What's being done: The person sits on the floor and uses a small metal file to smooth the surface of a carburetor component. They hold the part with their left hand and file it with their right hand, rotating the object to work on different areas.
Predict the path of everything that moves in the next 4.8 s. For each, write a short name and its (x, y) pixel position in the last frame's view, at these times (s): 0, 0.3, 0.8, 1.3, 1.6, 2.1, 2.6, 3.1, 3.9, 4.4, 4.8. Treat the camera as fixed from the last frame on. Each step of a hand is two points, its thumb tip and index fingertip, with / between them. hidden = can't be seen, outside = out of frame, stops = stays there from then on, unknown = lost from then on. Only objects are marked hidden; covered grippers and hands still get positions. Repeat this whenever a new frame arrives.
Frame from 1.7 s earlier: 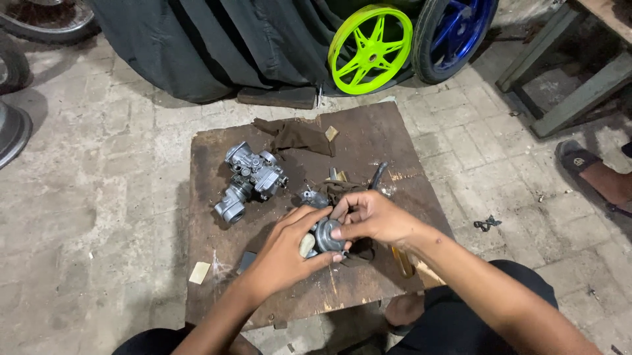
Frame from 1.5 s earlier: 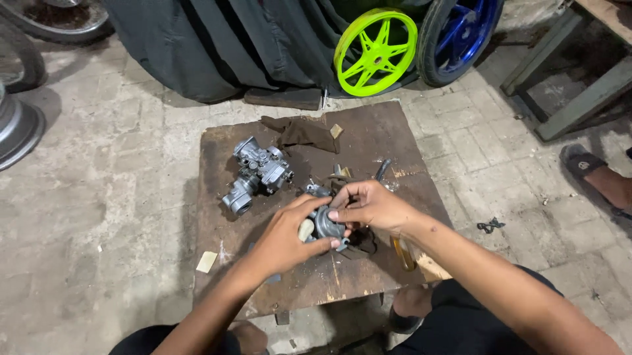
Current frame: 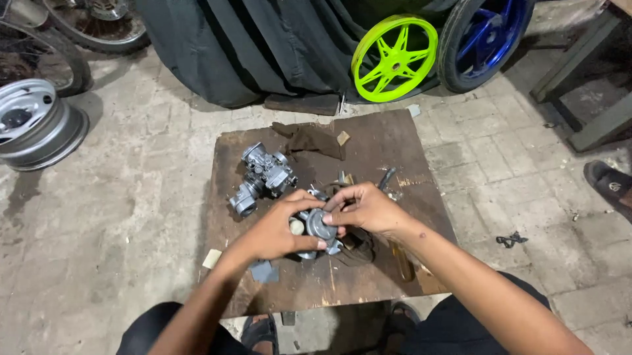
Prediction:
grey carburetor with round cap: (315, 225) (316, 242) (318, 248) (318, 250) (317, 250) (319, 249) (318, 250) (316, 249) (317, 250) stops
small grey abrasive file: (329, 211) (328, 225) (331, 233) (331, 241) (332, 243) (330, 247) (331, 243) (328, 239) stops
left hand: (325, 248)/(325, 209) (332, 264)/(326, 220) (332, 269)/(325, 230) (332, 269)/(326, 231) (331, 268)/(324, 228) (335, 273)/(326, 228) (334, 271)/(323, 228) (330, 272)/(320, 228) (329, 272)/(321, 223) (330, 271)/(322, 223) (332, 276)/(326, 228)
right hand: (326, 221)/(326, 209) (328, 233)/(330, 234) (330, 245)/(331, 240) (330, 255)/(331, 242) (329, 257)/(328, 241) (325, 263)/(327, 244) (328, 255)/(328, 243) (325, 247)/(325, 243) (329, 241)/(325, 240) (333, 245)/(331, 242) (331, 247)/(334, 248)

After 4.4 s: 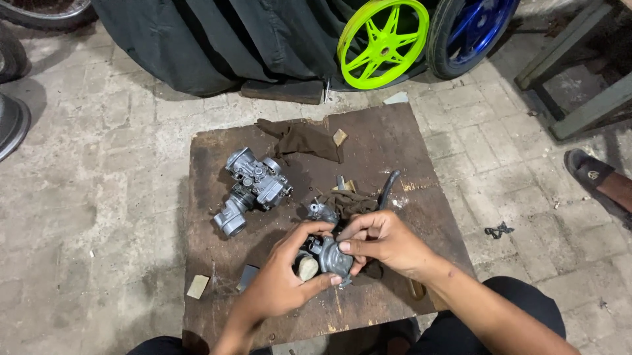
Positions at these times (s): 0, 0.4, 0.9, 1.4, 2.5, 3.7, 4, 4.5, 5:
grey carburetor with round cap: (326, 255) (329, 260) (331, 263) (338, 271) (334, 266) (329, 265) (325, 261) (321, 260) (319, 261)
small grey abrasive file: (343, 240) (342, 241) (349, 246) (348, 252) (351, 254) (346, 257) (341, 267) (336, 266) (341, 252)
left hand: (340, 281)/(333, 227) (343, 286)/(337, 232) (343, 293)/(340, 234) (349, 300)/(351, 249) (348, 292)/(341, 230) (346, 292)/(338, 227) (342, 289)/(337, 245) (338, 289)/(335, 240) (334, 285)/(332, 242)
right hand: (343, 249)/(341, 246) (340, 252)/(344, 252) (351, 258)/(348, 255) (344, 262)/(352, 260) (358, 259)/(352, 258) (349, 258)/(345, 259) (343, 269)/(339, 270) (339, 266)/(337, 267) (345, 258)/(341, 253)

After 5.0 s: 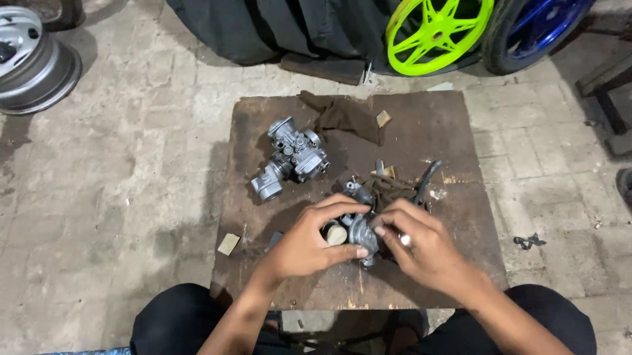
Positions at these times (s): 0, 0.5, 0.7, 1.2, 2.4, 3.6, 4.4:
grey carburetor with round cap: (354, 231) (361, 239) (358, 229) (362, 213) stops
small grey abrasive file: (376, 226) (379, 217) (392, 214) (380, 209) stops
left hand: (368, 255)/(369, 214) (364, 269)/(371, 224) (365, 261)/(372, 203) (368, 239)/(378, 194) (372, 240)/(373, 196) (364, 241)/(374, 198) (369, 242)/(374, 199)
right hand: (379, 232)/(376, 227) (382, 222)/(379, 221) (396, 220)/(391, 217) (384, 214)/(381, 212) (377, 213)/(375, 213) (382, 210)/(383, 212) (382, 211)/(380, 213)

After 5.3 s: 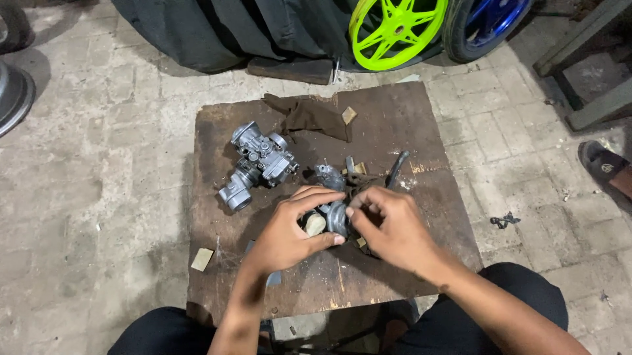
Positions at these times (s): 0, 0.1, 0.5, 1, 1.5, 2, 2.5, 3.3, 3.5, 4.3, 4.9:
right hand: (356, 213)/(353, 215) (350, 223)/(352, 227) (357, 216)/(357, 218) (356, 216)/(355, 217) (354, 218)/(351, 222) (351, 223)/(347, 219) (348, 219)/(348, 210) (343, 222)/(348, 209) stops

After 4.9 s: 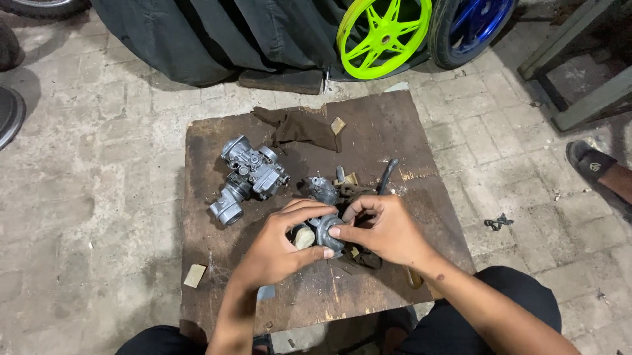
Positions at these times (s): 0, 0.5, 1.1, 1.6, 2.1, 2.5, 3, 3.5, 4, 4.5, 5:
right hand: (337, 234)/(345, 223) (337, 230)/(344, 224) (337, 236)/(347, 227) (339, 227)/(346, 228) (342, 259)/(331, 228) (348, 260)/(335, 217) (346, 259)/(334, 227) (337, 271)/(333, 250) (338, 270)/(333, 239) (342, 259)/(338, 235) (348, 250)/(336, 226)

